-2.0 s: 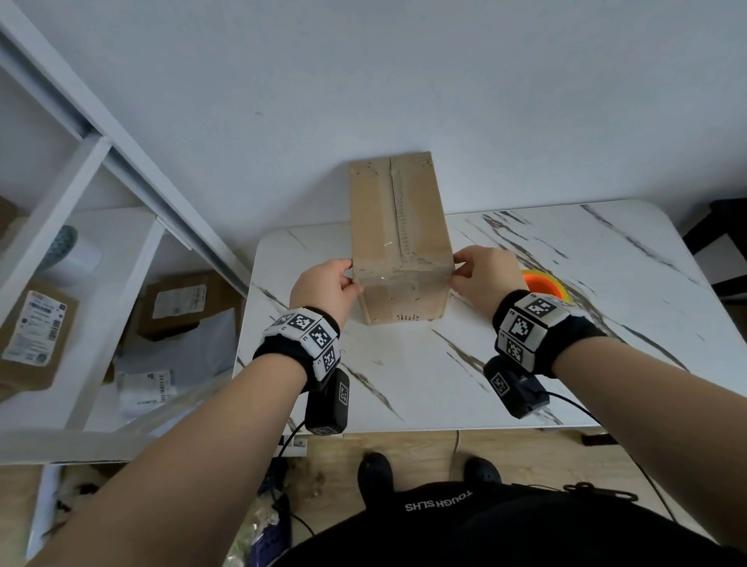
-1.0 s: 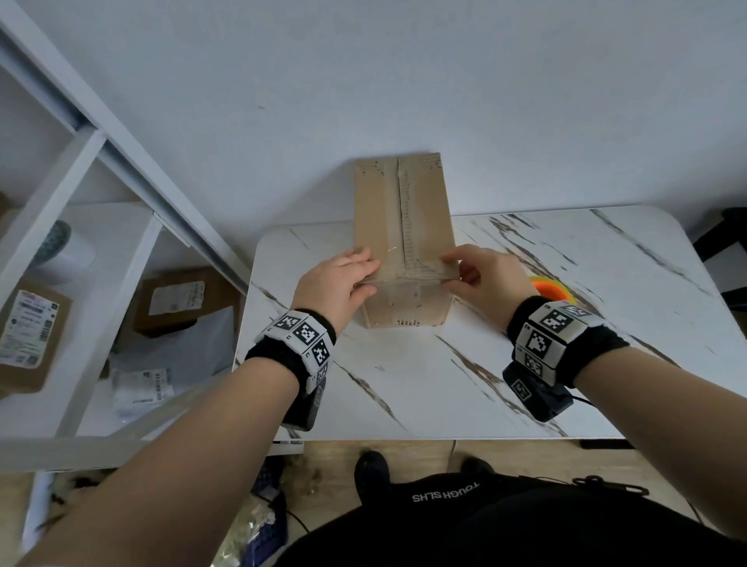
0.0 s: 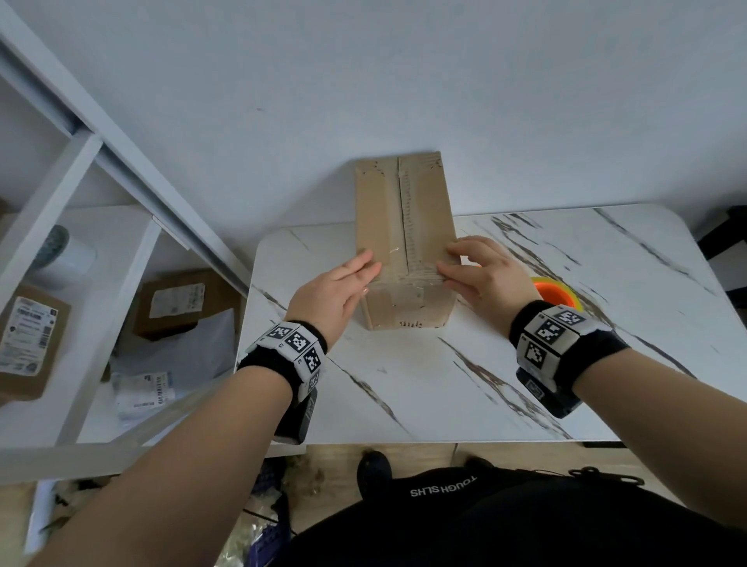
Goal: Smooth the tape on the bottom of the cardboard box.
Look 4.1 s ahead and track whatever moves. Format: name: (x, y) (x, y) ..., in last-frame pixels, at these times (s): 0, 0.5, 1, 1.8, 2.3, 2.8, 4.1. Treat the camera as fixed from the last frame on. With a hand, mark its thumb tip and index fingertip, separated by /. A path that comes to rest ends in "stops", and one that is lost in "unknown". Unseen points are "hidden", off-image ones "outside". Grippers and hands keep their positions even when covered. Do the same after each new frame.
brown cardboard box: (405, 240) (405, 240) (403, 243) (382, 255) (365, 277) (392, 269) (397, 248)
left hand: (362, 285)/(378, 263) (368, 284)/(378, 261) (356, 294)/(380, 271) (372, 303)/(380, 263) (358, 307)/(348, 246) (344, 340)/(343, 267) (373, 306)/(377, 299)
right hand: (447, 278)/(443, 272) (426, 286)/(436, 288) (453, 298)/(426, 273) (383, 329)/(387, 276) (409, 318)/(384, 269) (422, 293)/(421, 227) (405, 319)/(397, 297)

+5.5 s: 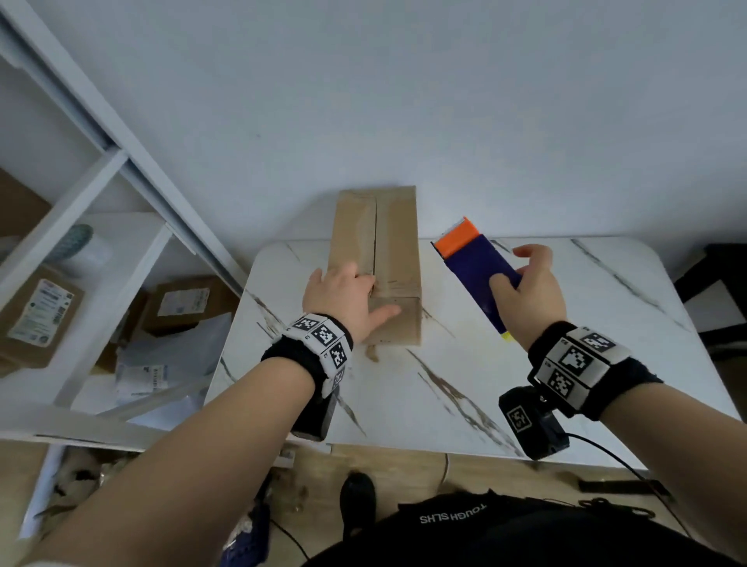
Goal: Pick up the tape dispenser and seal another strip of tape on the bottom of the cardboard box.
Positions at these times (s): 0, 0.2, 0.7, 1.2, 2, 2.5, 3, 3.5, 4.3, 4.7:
orange and purple tape dispenser: (481, 274) (479, 267) (461, 286) (463, 287) (463, 286) (465, 292) (467, 295) (469, 297) (479, 296) (528, 305)
left hand: (397, 302)/(372, 281) (384, 239)/(376, 230) (382, 265)/(389, 259) (316, 263)/(321, 271) (318, 282)/(321, 295) (326, 296)/(320, 296) (336, 304)/(352, 278) (364, 306)/(381, 279) (393, 316)/(408, 271) (406, 314)/(410, 271)
right hand: (500, 277)/(514, 254) (493, 234)/(510, 228) (461, 247)/(474, 236) (441, 268)/(455, 263) (449, 265)/(463, 269) (456, 271)/(468, 277) (453, 274)/(466, 279) (456, 275)/(468, 279) (464, 277)/(472, 281) (505, 286)/(515, 289)

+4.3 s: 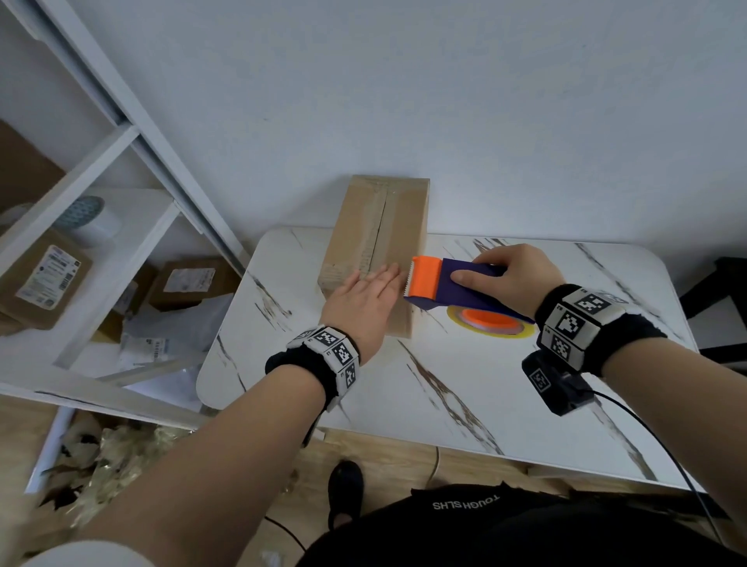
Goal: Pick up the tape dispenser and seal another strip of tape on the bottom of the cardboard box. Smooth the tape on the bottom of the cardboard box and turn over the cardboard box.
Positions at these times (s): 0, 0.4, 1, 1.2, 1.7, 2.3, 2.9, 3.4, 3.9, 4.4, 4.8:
orange and purple tape dispenser: (466, 290) (513, 302) (466, 302) (463, 300) (485, 307) (489, 319) stops
left hand: (382, 305)/(402, 261) (396, 304)/(404, 262) (405, 273)/(395, 262) (406, 279)/(395, 268) (410, 319)/(400, 291) (339, 264)/(337, 246) (323, 289)/(335, 270) (331, 279)/(332, 273) (334, 271)/(340, 247) (333, 285)/(337, 264) (332, 287)/(339, 264)
right hand: (454, 271)/(464, 276) (495, 282)/(506, 286) (446, 279)/(478, 289) (446, 274)/(478, 281) (470, 304)/(486, 302) (424, 288)/(425, 279) (426, 289)/(419, 293) (398, 288)/(414, 302) (384, 284)/(403, 264) (395, 289)/(406, 275) (338, 291)/(354, 296)

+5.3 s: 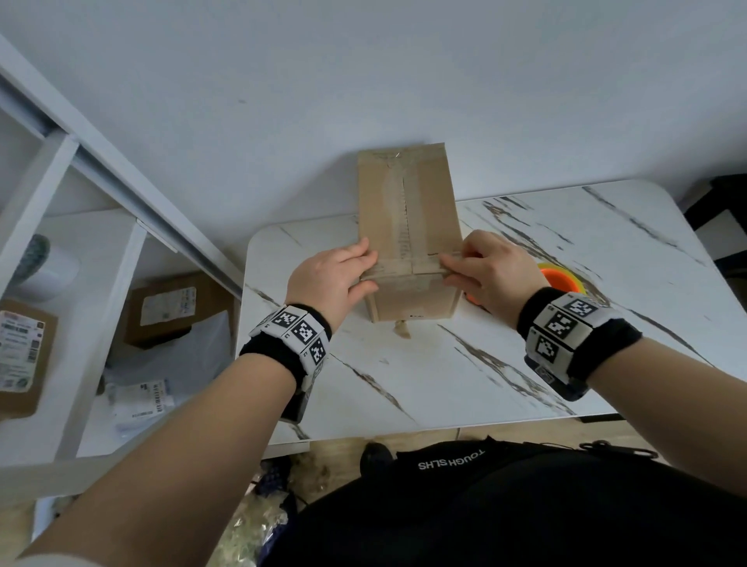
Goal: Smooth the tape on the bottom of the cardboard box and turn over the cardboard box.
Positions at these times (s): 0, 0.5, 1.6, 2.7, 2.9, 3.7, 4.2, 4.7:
brown cardboard box: (409, 231) (409, 231) (409, 231) (387, 239) (383, 240) (366, 260) stops
left hand: (373, 285)/(372, 254) (374, 280)/(372, 249) (372, 282)/(371, 257) (381, 313)/(375, 304) (359, 310)/(369, 297) (352, 289)/(337, 238) (340, 290)/(312, 230) (330, 294)/(292, 229)
right hand: (452, 281)/(452, 273) (459, 269)/(442, 261) (449, 277)/(453, 274) (397, 312)/(408, 261) (367, 322)/(396, 258) (400, 291)/(374, 235) (398, 300)/(403, 237) (407, 299)/(409, 240)

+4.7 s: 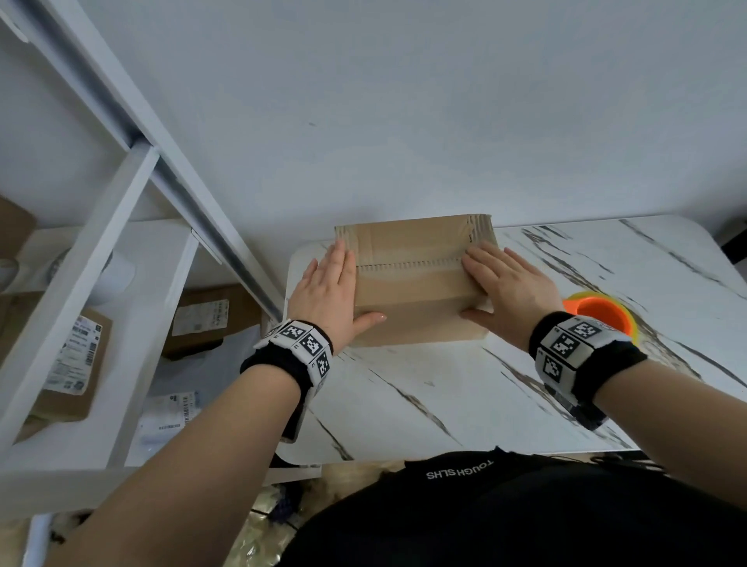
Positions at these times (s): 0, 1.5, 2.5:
brown cardboard box: (414, 278) (418, 223) (414, 220)
orange and purple tape dispenser: (591, 316) (591, 316) (553, 269)
left hand: (388, 310)/(352, 245) (395, 261)/(365, 196) (492, 262)/(485, 203)
right hand: (463, 319)/(466, 262) (455, 256)/(475, 184) (546, 289)/(555, 266)

